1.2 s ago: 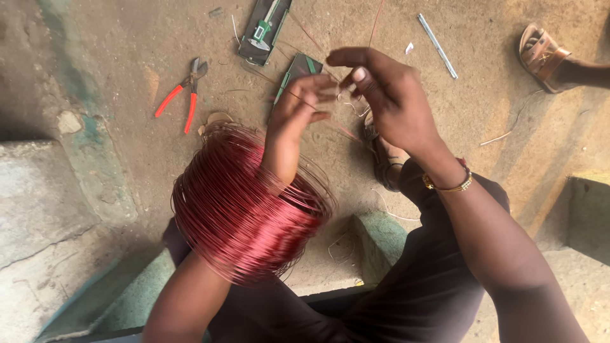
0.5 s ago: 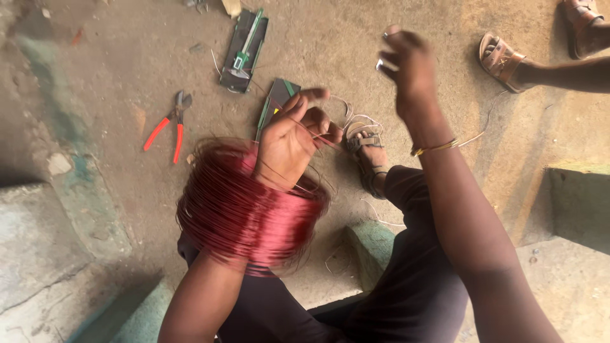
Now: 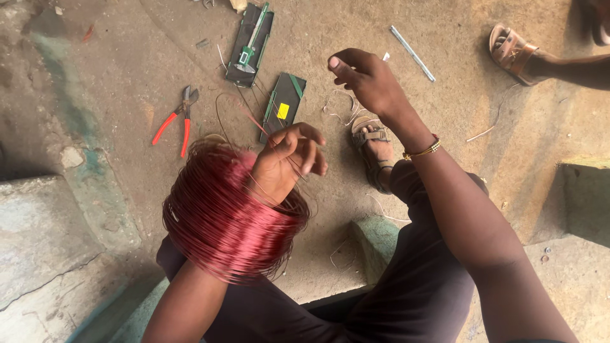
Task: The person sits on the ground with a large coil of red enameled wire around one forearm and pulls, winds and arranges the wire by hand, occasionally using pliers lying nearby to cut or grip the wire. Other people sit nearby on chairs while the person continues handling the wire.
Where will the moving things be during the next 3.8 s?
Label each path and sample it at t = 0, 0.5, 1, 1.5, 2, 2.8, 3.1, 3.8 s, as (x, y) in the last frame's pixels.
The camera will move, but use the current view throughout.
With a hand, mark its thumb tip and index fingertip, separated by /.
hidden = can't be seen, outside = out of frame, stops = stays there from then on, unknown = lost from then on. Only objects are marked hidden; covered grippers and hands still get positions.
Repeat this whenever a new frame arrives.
left hand: (290, 135)/(318, 142) (299, 142)/(320, 133) (296, 119)/(318, 101) (285, 115)/(313, 111) (294, 123)/(327, 115) (266, 111)/(325, 139) (278, 114)/(331, 148) (310, 134)/(344, 179)
right hand: (332, 58)/(333, 62) (344, 49)/(315, 66) (346, 70)/(301, 90) (344, 53)/(352, 43) (309, 121)/(294, 115) (356, 54)/(317, 84) (349, 64)/(336, 82) (381, 25)/(370, 27)

